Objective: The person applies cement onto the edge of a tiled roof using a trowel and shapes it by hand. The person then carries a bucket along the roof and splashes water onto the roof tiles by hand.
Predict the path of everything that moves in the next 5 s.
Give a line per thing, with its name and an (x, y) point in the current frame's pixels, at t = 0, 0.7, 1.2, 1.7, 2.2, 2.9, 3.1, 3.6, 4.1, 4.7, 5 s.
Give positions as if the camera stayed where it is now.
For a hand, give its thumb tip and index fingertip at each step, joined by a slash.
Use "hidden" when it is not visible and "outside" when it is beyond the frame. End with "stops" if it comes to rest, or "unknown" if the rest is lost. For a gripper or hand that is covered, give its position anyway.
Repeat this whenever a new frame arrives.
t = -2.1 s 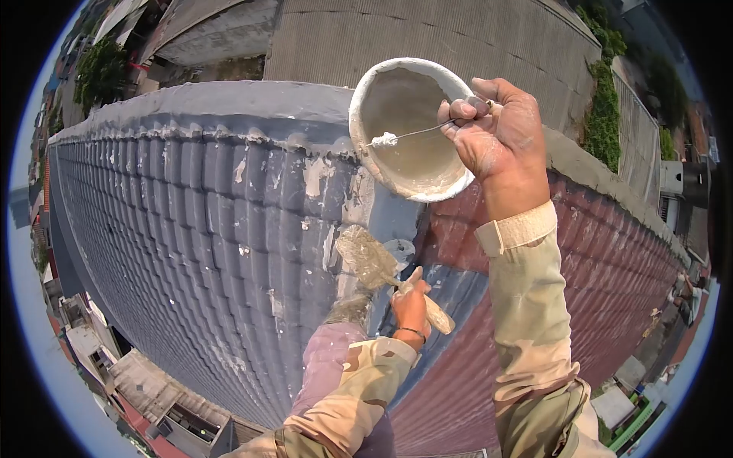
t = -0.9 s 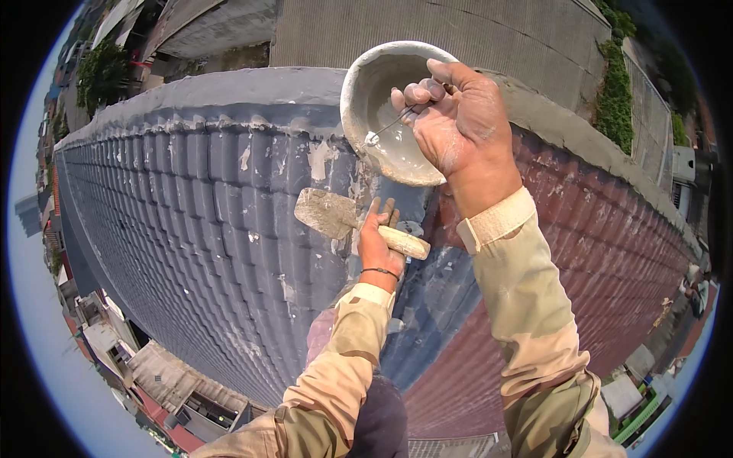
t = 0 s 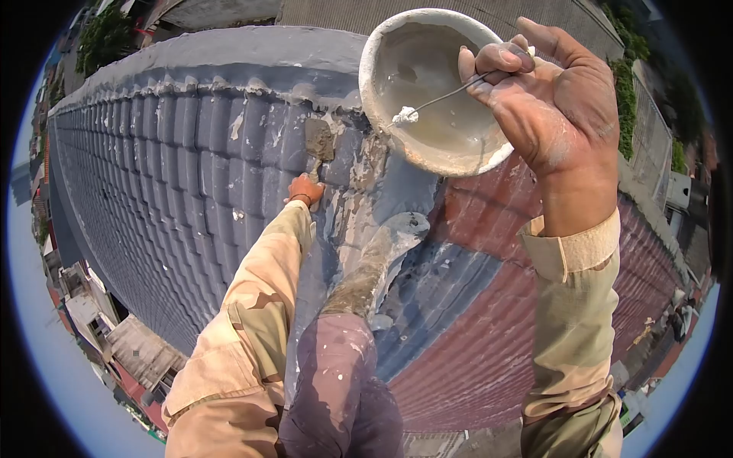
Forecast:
white plastic bucket with wire handle: (439, 93) (478, 142) (508, 290) (467, 295) (454, 299) (458, 317) (453, 326) (429, 350) (429, 371) (457, 374) (452, 348)
left hand: (323, 183)/(306, 177) (449, 210)/(451, 203) (459, 342)/(460, 336) (435, 352)/(436, 344) (433, 351)/(432, 344) (421, 358)/(421, 354) (416, 363)/(415, 359) (391, 375)/(390, 371) (392, 379)/(397, 366) (454, 372)/(453, 367) (458, 339)/(457, 335)
right hand: (527, 22)/(510, 40) (594, 197)/(590, 215) (529, 394)/(522, 400) (496, 292)/(489, 294) (538, 250)/(519, 232) (505, 291)/(497, 291) (464, 319)/(457, 321) (456, 347)/(449, 348) (442, 390)/(436, 386) (449, 381)/(455, 377) (449, 372)/(452, 374)

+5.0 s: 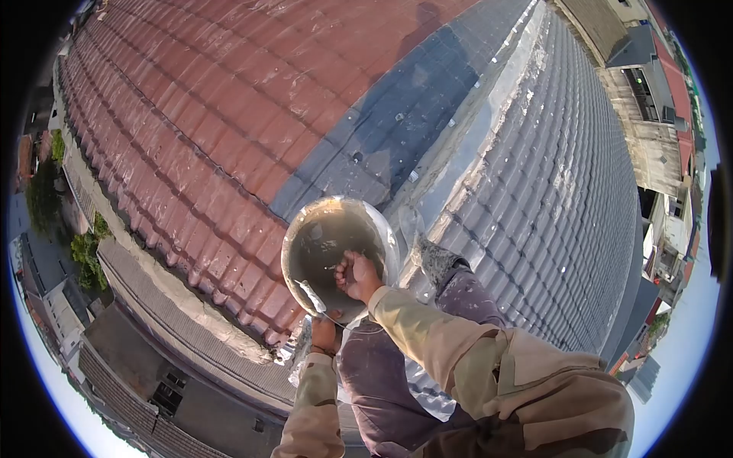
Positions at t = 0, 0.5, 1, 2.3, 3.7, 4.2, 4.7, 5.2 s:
white plastic bucket with wire handle: (340, 260) (330, 265) (354, 247) (413, 214) (390, 159) (441, 95) (514, 92) (551, 94)
left hand: (334, 314)/(334, 311) (330, 313)/(329, 305) (349, 302)/(345, 294) (406, 267)/(401, 259) (388, 240)/(388, 223) (445, 174)/(436, 155) (517, 147)/(513, 142) (547, 126)/(544, 130)
right hand: (350, 250)/(347, 260) (427, 211)/(416, 209) (370, 245)/(366, 248) (481, 179)/(468, 171) (547, 332)/(543, 331) (580, 376)/(576, 374) (651, 158)/(644, 155) (542, 98)/(536, 94)

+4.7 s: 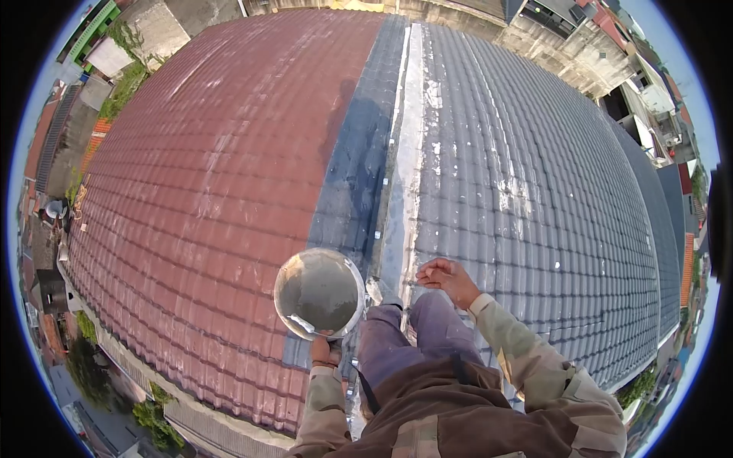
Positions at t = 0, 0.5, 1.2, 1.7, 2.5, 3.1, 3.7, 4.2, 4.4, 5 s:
white plastic bucket with wire handle: (320, 294) (363, 250) (368, 209) (384, 193) (385, 198) (369, 197) (342, 210) (348, 211) (351, 217) (362, 276)
left hand: (329, 331)/(330, 326) (359, 288)/(362, 288) (370, 239)/(376, 243) (384, 220)/(384, 221) (386, 227)/(386, 229) (375, 226)/(377, 229) (357, 241)/(360, 240) (376, 224)/(375, 226) (380, 224)/(377, 233) (384, 269)/(388, 276)
right hand: (432, 272)/(425, 272) (367, 247)/(361, 249) (378, 194)/(371, 198) (410, 107)/(403, 104) (401, 138)/(396, 136) (428, 105)/(421, 109) (340, 199)/(338, 207) (336, 205)/(344, 208) (340, 212)/(349, 214) (333, 414)/(338, 413)

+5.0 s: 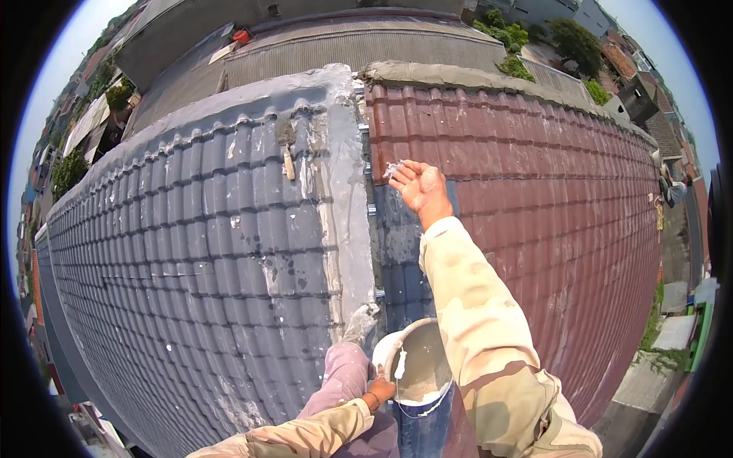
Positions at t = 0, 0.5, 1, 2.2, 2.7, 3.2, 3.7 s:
white plastic bucket with wire handle: (415, 362) (411, 334) (402, 329) (407, 332) (405, 330) (415, 348) (420, 369)
left hand: (393, 383)/(382, 367) (386, 363)/(384, 358) (390, 365)/(388, 362) (394, 365)/(392, 361) (390, 362)/(388, 360) (393, 381)/(390, 376) (397, 392)/(393, 386)
right hand: (419, 171)/(407, 168) (434, 305)/(428, 308) (422, 240)/(411, 238) (411, 182)/(400, 180) (431, 214)/(423, 211) (428, 337)/(418, 338) (441, 344)/(436, 343)

